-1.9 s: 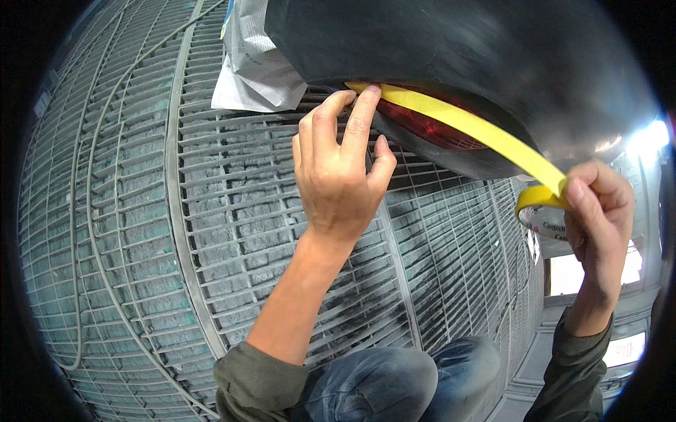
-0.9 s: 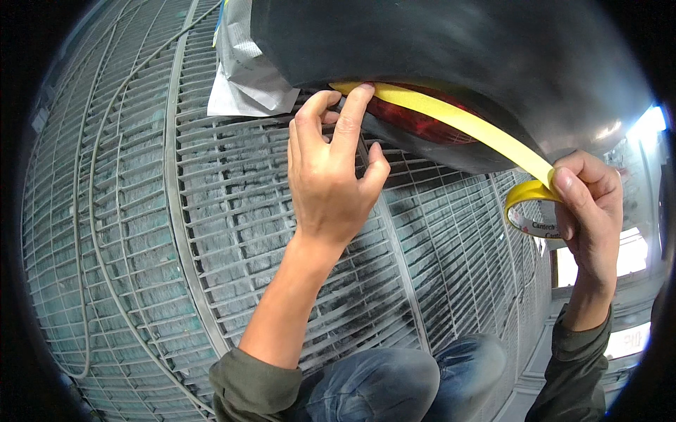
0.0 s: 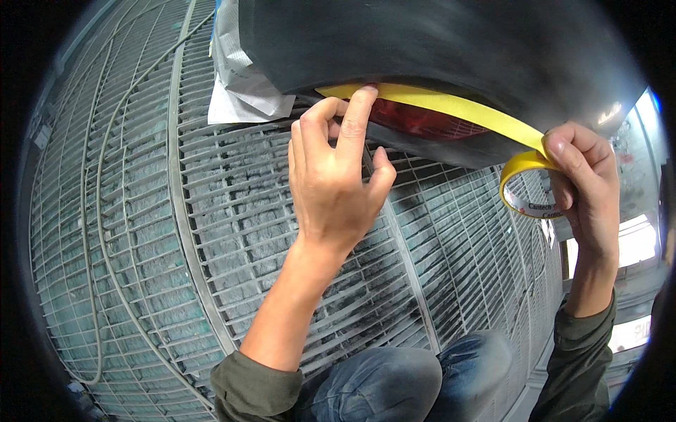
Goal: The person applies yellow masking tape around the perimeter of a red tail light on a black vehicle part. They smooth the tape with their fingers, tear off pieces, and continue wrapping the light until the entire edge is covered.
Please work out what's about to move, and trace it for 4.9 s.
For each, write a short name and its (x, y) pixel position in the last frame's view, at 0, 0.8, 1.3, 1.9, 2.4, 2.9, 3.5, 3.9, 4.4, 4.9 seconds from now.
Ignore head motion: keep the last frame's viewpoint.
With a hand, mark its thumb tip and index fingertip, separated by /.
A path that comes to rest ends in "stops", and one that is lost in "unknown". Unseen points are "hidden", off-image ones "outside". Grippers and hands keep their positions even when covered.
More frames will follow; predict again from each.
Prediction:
yellow masking tape roll: (532, 185) (520, 194) (525, 180) (525, 258) (550, 171) hidden hidden hidden (532, 171) (533, 175)
long yellow tape strip: (435, 100) (442, 108) (445, 104) (446, 106) (458, 111) (457, 111) (453, 113) (448, 104) (445, 104) (453, 104)
left hand: (370, 152)/(373, 90) (373, 153)/(387, 88) (375, 149)/(399, 85) (367, 148)/(401, 84) (354, 148)/(388, 81) (367, 145)/(412, 86) (366, 144)/(431, 87) (378, 145)/(432, 89) (408, 154)/(462, 99) (407, 156)/(464, 100)
right hand: (553, 134)/(537, 145) (533, 156)/(520, 167) (530, 143)/(516, 149) (504, 319)/(506, 267) (547, 181)/(542, 173) (532, 164)/(527, 165) (526, 181)/(521, 165) (527, 160)/(522, 157) stops

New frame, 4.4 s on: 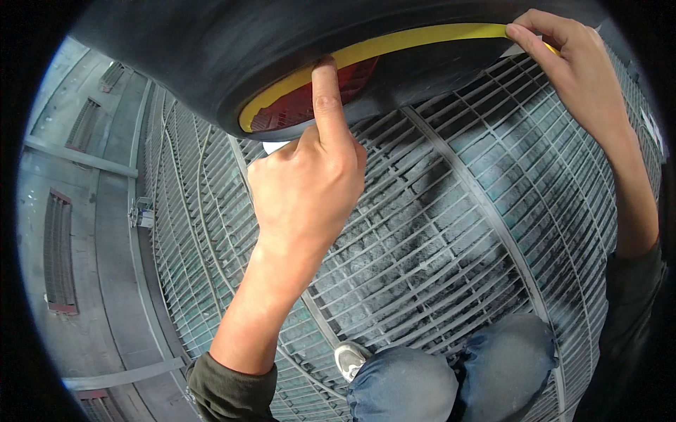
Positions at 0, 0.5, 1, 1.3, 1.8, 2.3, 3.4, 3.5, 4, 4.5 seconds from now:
yellow masking tape roll: (547, 50) (545, 55) (541, 54) (552, 89) (532, 53) (532, 55) (479, 229) (471, 229) (460, 214) (435, 230)
left hand: (336, 133)/(317, 55) (337, 134)/(321, 53) (346, 130)/(345, 44) (339, 128)/(345, 45) (346, 121)/(359, 38) (341, 108)/(371, 39) (309, 115)/(350, 53) (313, 115)/(351, 60) (451, 224)/(446, 177) (371, 181)/(381, 173)
right hand: (513, 33)/(519, 33) (511, 37)/(517, 36) (508, 37)/(517, 39) (517, 73)/(517, 70) (506, 39)/(512, 43) (506, 43)/(511, 48) (482, 215)/(478, 225) (474, 218)/(471, 228) (457, 196)/(460, 219) (418, 199)/(436, 221)

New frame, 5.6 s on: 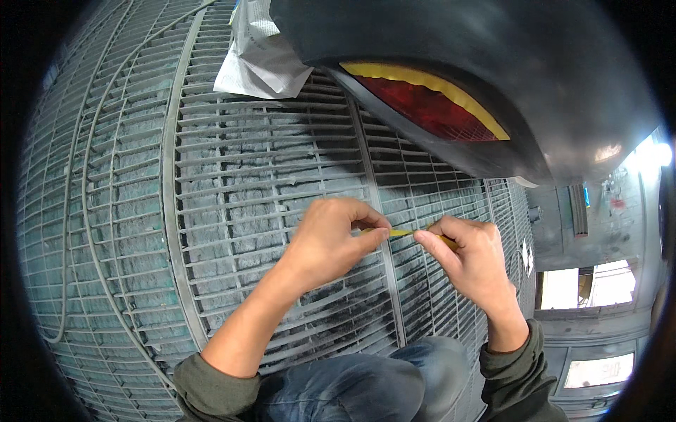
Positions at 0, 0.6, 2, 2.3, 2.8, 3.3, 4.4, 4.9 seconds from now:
yellow masking tape roll: (446, 243) (407, 231) (330, 274) (321, 268) (302, 242) (358, 213) (357, 208) (362, 207)
short yellow tape piece: hidden hidden (355, 194) (350, 210) (385, 123) (361, 83) stops
left hand: (384, 232)/(379, 226) (358, 195)/(362, 191) (344, 214)/(328, 160) (339, 215)/(344, 208) (322, 178)/(331, 167) (364, 133)/(356, 91) (357, 128)/(349, 78) (357, 144)/(355, 83)
right hand: (419, 237)/(434, 240) (417, 236)/(417, 250) (367, 210)/(372, 208) (366, 223)/(372, 215) (400, 140)/(409, 141) (377, 99)/(387, 108) (373, 97)/(381, 105) (375, 101)/(382, 103)

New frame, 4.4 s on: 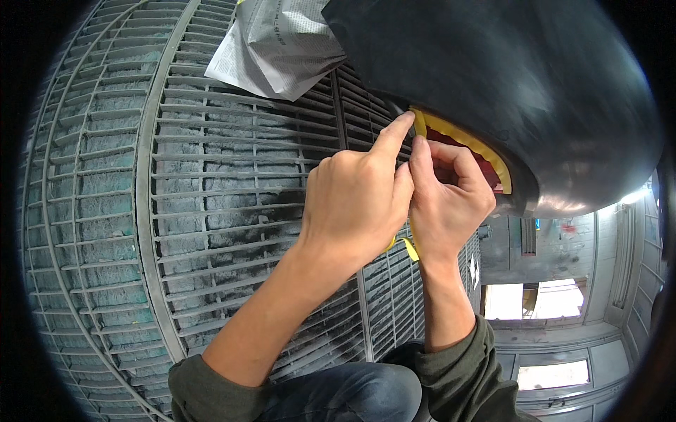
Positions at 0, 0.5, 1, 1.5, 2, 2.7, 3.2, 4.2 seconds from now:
yellow masking tape roll: (389, 245) (391, 243) (384, 230) (383, 242) (370, 251) (416, 272) (428, 272) (438, 280)
short yellow tape piece: (419, 124) (419, 125) (419, 128) (421, 130) (426, 132) (430, 135) (441, 144) (441, 144)
left hand: (397, 167)/(399, 114) (393, 182)/(400, 119) (382, 168)/(410, 107) (398, 174)/(404, 111) (398, 183)/(402, 117) (426, 199)/(411, 132) (431, 209)/(405, 132) (436, 197)/(405, 142)
right hand: (420, 141)/(424, 149) (419, 145)/(423, 147) (417, 144)/(421, 141) (419, 150)/(427, 143) (433, 152)/(440, 151) (434, 149)/(448, 150) (461, 174)/(472, 196) (466, 246)/(470, 265)

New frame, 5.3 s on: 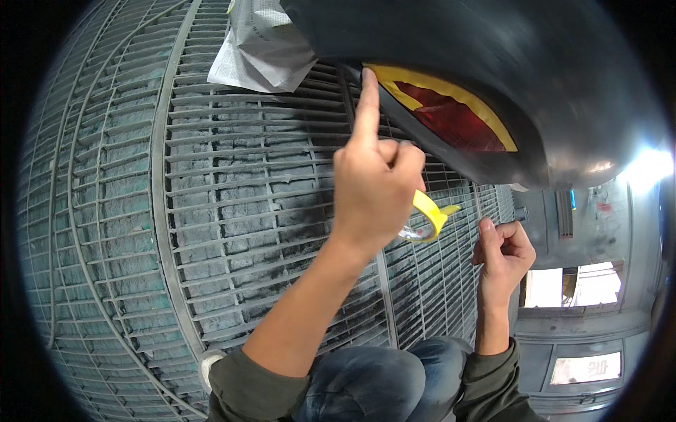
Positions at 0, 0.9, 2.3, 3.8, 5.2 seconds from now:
yellow masking tape roll: (419, 217) (417, 238) (466, 189) (455, 192) (473, 199)
long yellow tape strip: hidden hidden (421, 124) (420, 120) (442, 151)
left hand: (406, 152)/(362, 84) (395, 165)/(373, 135) (380, 87)/(363, 70) (377, 89)/(359, 70) (394, 99)/(390, 98)
right hand: (484, 221)/(488, 243) (449, 234)/(416, 249) (461, 170)/(460, 165) (463, 166)/(460, 166) (468, 194)/(467, 186)

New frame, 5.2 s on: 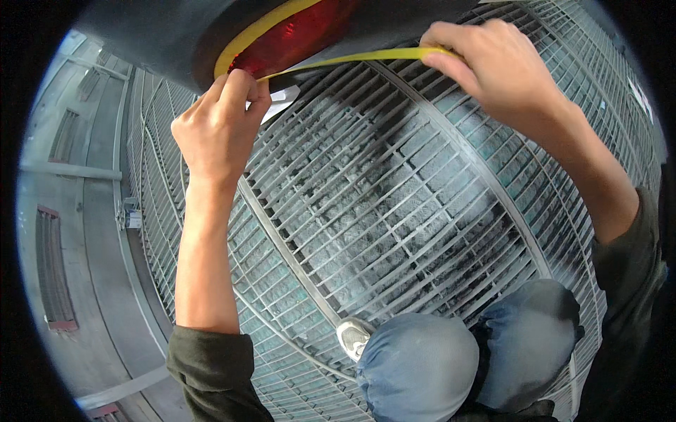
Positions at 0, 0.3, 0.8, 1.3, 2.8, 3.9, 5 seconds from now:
yellow masking tape roll: (452, 55) (447, 42) (451, 54) hidden (496, 36) (443, 6) outside
long yellow tape strip: (338, 59) (329, 45) (339, 39) (359, 32) (358, 53) (344, 35) (310, 38)
left hand: (262, 80)/(245, 94) (264, 78)/(245, 95) (284, 67)/(268, 83) (302, 58)/(294, 65) (316, 55)/(308, 68) (311, 56)/(301, 66) (280, 40)/(270, 43)
right hand: (431, 56)/(435, 46) (422, 21)/(433, 25) (424, 18)/(440, 26) (429, 25)/(442, 33) (492, 34)/(487, 8) (384, 30)/(403, 28) (380, 13)/(394, 14)

